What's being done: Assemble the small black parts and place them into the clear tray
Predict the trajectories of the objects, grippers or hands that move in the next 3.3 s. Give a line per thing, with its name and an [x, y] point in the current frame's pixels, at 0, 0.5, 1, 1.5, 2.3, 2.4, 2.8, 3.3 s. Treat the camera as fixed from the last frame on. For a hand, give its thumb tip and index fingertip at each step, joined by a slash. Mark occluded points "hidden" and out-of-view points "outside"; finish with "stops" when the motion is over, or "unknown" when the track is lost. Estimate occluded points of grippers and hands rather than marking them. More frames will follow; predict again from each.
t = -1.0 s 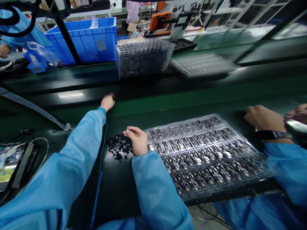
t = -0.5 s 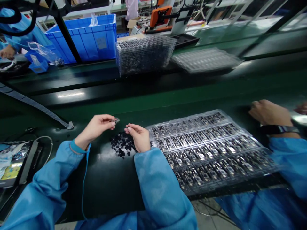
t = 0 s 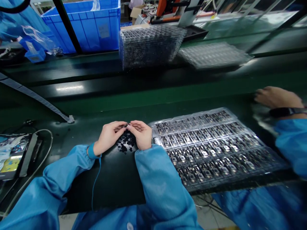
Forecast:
small metal and black component: [128, 125] [128, 126] [128, 126] [128, 127] [128, 125] [128, 125] [123, 121] [122, 123]
right hand: [127, 127]/[131, 123] [129, 126]/[133, 123] [128, 127]/[132, 123] [130, 127]/[132, 124] [130, 125]/[132, 122] [132, 123]/[132, 120] [125, 128]/[126, 125] [126, 128]/[126, 129]

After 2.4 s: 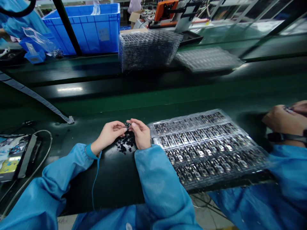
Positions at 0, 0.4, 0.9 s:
small metal and black component: [128, 125] [123, 122] [122, 123]
right hand: [132, 124]/[131, 120] [124, 129]/[126, 126] [126, 128]/[125, 129]

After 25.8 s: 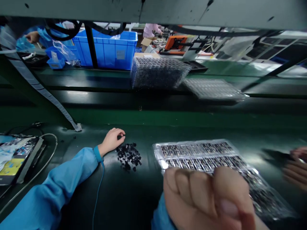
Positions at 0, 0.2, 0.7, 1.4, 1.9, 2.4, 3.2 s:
small metal and black component: [141, 108] [141, 108] [141, 108] [141, 108] [141, 108] [133, 108] [132, 143]
left hand: [123, 136]/[125, 135] [123, 136]/[124, 135] [123, 137]/[124, 135] [124, 123]/[124, 121] [129, 109]/[126, 107] [125, 109]/[126, 106] [129, 143]/[127, 139]

